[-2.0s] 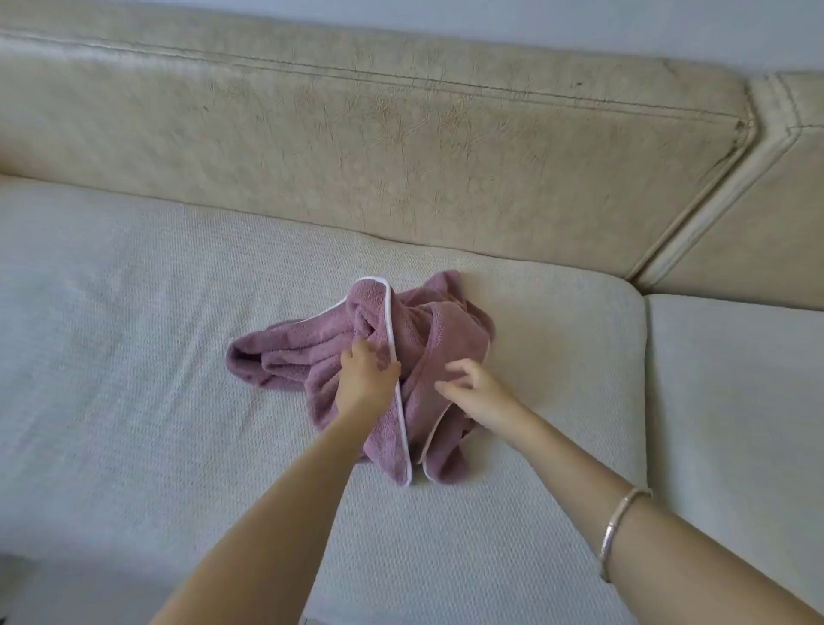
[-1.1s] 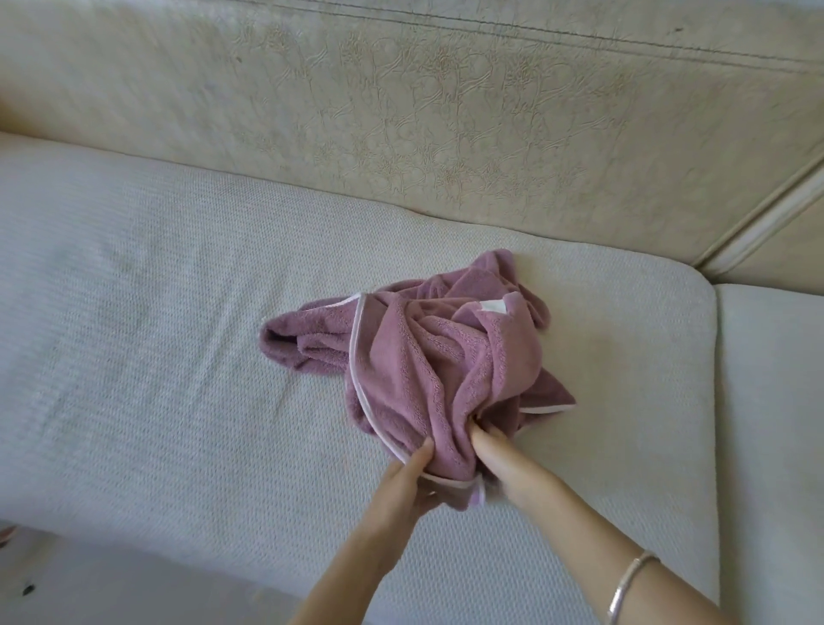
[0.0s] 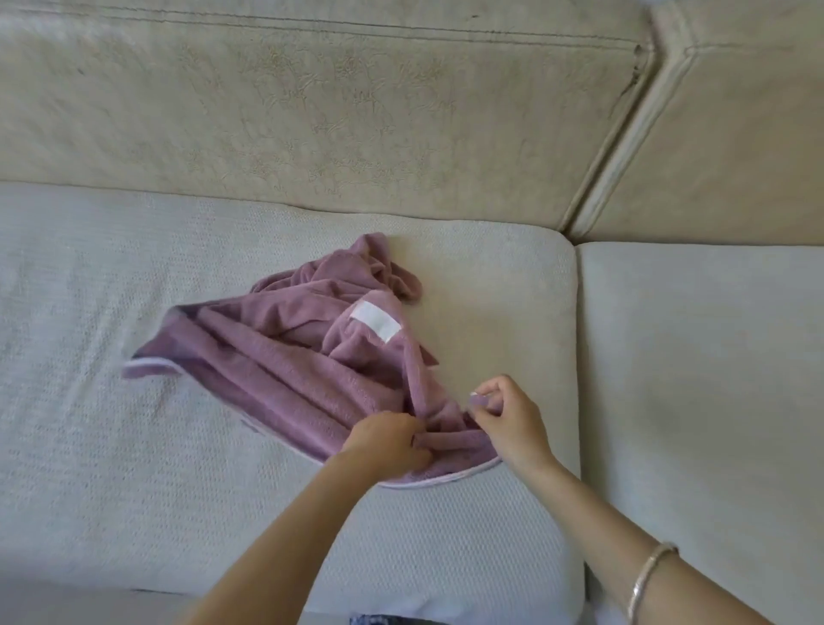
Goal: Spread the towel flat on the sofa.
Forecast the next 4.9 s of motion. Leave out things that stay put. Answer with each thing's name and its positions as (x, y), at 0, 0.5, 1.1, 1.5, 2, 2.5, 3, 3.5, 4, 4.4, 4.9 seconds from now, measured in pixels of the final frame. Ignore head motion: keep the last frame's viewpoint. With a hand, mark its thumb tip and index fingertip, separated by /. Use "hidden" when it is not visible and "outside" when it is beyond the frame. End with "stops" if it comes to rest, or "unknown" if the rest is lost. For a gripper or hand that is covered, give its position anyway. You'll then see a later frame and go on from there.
purple towel with white trim: (315, 358) (368, 372) (337, 365) (338, 366) (465, 334) (523, 351) (494, 357) (512, 349) (567, 358) (570, 357) (641, 337)
left hand: (427, 444)/(419, 439) (473, 432)/(473, 380) (440, 375)/(428, 354) (425, 346)/(415, 351) (559, 253)/(563, 261) (616, 368)/(613, 361) (580, 391)/(568, 393) (597, 341)/(590, 329) (634, 318)/(612, 320) (617, 324)/(613, 323) (690, 220)/(682, 220)
right hand: (472, 405)/(475, 394) (610, 445)/(607, 436) (494, 396)/(491, 382) (481, 402)/(494, 395) (681, 350)/(707, 354) (767, 410)/(775, 407) (662, 367)/(641, 350) (708, 329)/(717, 328) (766, 357)/(762, 357) (716, 333)/(737, 300) (807, 283)/(797, 258)

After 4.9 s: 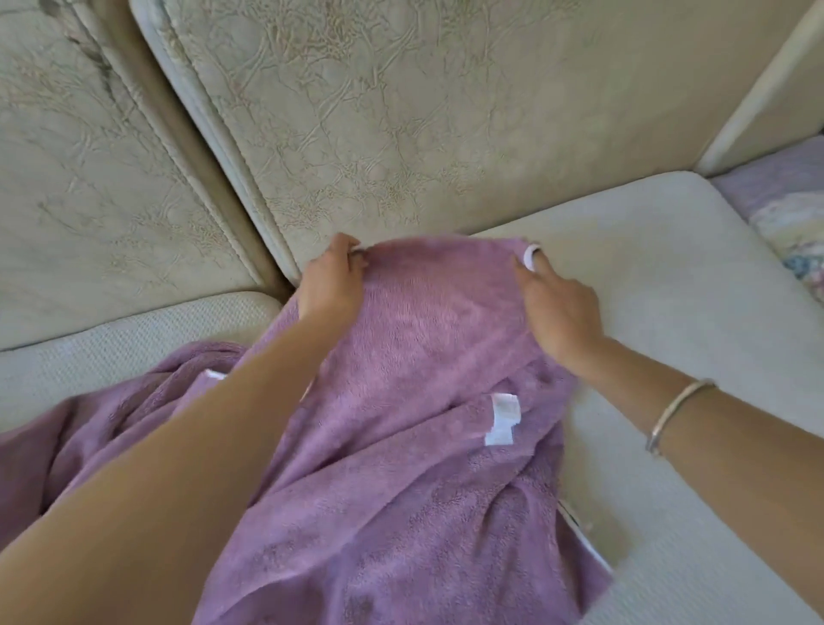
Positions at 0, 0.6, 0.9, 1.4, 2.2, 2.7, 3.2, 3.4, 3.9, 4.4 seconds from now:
purple towel with white trim: (335, 457) (463, 363) (492, 352) (394, 390) (349, 467) (345, 502) (487, 485) (542, 481) (615, 487) (625, 474)
left hand: (351, 248)/(353, 245) (517, 204)/(508, 145) (533, 234)/(542, 159) (525, 383)/(520, 361) (531, 502)/(515, 491) (550, 547)/(528, 535) (821, 597)/(778, 599) outside outside (800, 430)/(793, 415)
right hand: (537, 285)/(520, 249) (694, 192)/(668, 147) (637, 226)/(647, 170) (568, 384)/(557, 342) (592, 481)/(590, 480) (653, 494)/(724, 545) outside outside outside outside

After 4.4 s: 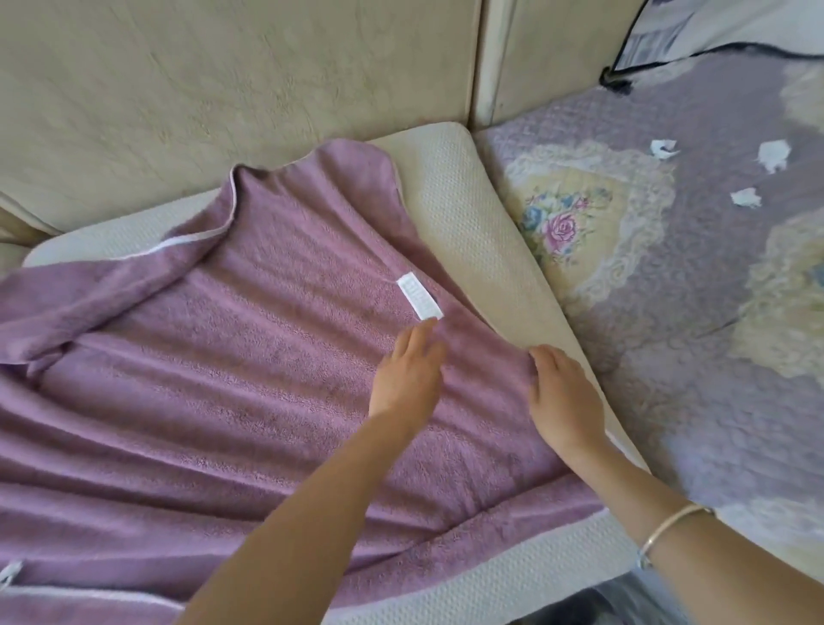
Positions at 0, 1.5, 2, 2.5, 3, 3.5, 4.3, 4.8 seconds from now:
purple towel with white trim: (238, 399) (375, 279) (342, 268) (334, 266) (334, 276) (276, 293) (232, 343) (230, 353)
left hand: (428, 363)/(436, 351) (524, 219)/(535, 204) (326, 174)/(310, 162) (304, 132)/(300, 136) (342, 158)/(337, 144) (315, 257)/(314, 251) (403, 534)/(380, 501) (370, 542)/(367, 512)
right hand: (531, 371)/(529, 344) (590, 312)/(607, 323) (441, 136)/(439, 132) (447, 100)/(440, 97) (443, 123)/(444, 114) (404, 246)/(379, 231) (467, 495)/(470, 470) (508, 512)/(482, 490)

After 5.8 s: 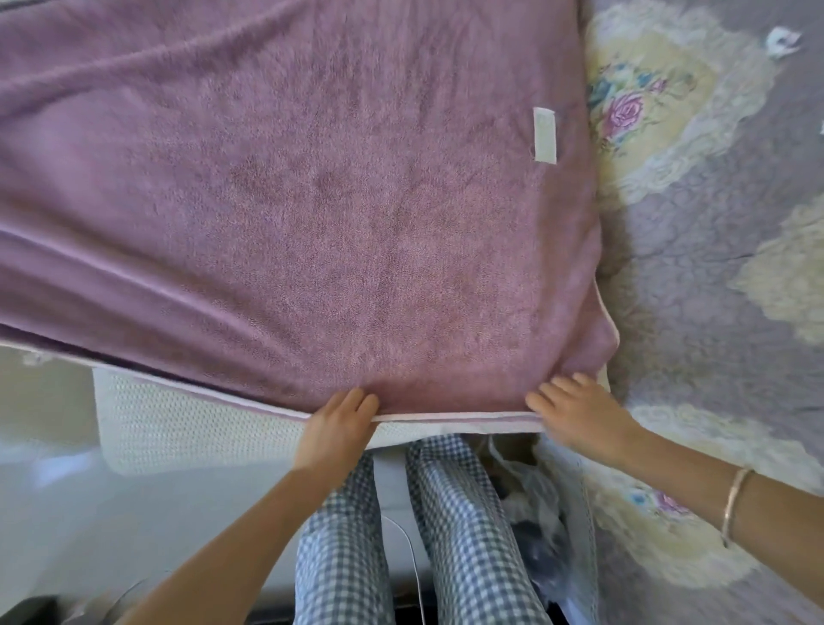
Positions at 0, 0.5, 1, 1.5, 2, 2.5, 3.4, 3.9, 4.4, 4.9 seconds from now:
purple towel with white trim: (264, 174) (275, 195) (216, 210) (155, 222) (147, 204) (103, 202) (47, 219) outside outside outside
left hand: (357, 456)/(363, 432) (360, 457)/(367, 434) (272, 441)/(282, 426) (214, 455)/(189, 448) (161, 452)/(171, 437) (31, 412)/(22, 391) outside outside outside outside
right hand: (574, 446)/(558, 426) (635, 465)/(607, 438) (449, 470)/(457, 430) (315, 455)/(294, 434) (275, 469)/(267, 442) (116, 402)/(128, 389) (91, 442)/(104, 415) outside outside outside

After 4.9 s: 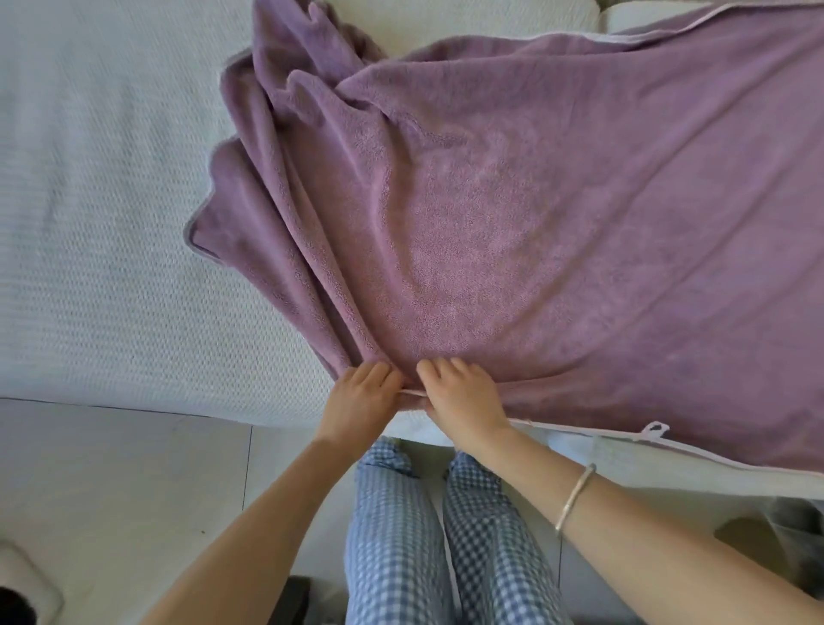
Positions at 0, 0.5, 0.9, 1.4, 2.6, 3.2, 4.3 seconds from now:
purple towel with white trim: (566, 225) (502, 221) (470, 211) (452, 229) (361, 223) (351, 225) (347, 136)
left hand: (412, 399)/(388, 405) (271, 345)/(272, 331) (285, 328)/(283, 298) (210, 368)/(183, 367) (120, 307)/(122, 310) (163, 225)/(159, 225) (251, 64)/(247, 68)
right hand: (434, 428)/(435, 402) (339, 410)/(345, 387) (334, 344)/(350, 340) (313, 416)/(326, 408) (199, 272)/(170, 230) (235, 136)/(200, 99) outside

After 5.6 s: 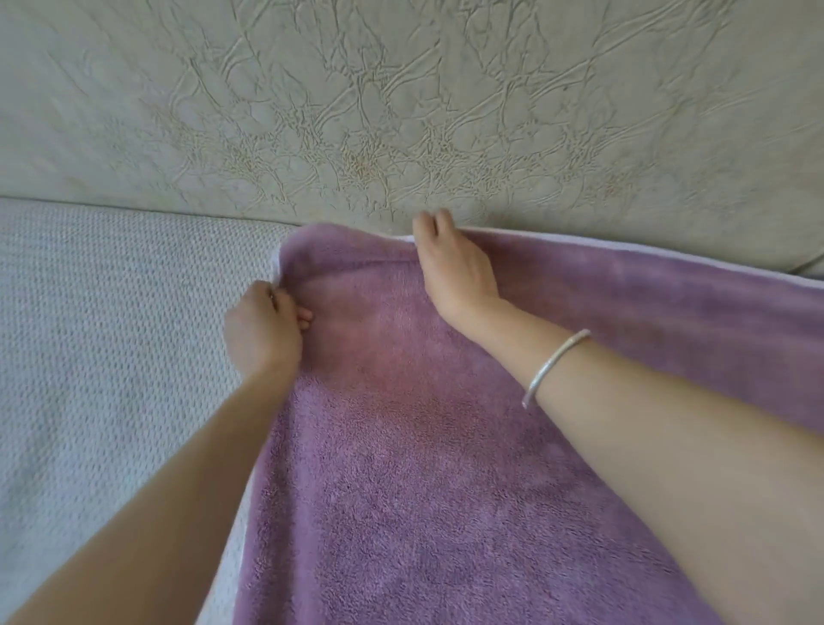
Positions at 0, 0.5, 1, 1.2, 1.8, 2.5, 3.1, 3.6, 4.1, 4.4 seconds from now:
purple towel with white trim: (541, 451) (551, 450) (644, 552) outside outside outside outside outside outside outside
left hand: (268, 282)/(289, 305) (358, 309)/(344, 272) (318, 496)/(330, 463) outside/(328, 586) outside outside outside outside outside outside
right hand: (439, 246)/(422, 224) (416, 277)/(398, 239) (463, 527)/(441, 461) outside outside outside outside outside outside outside

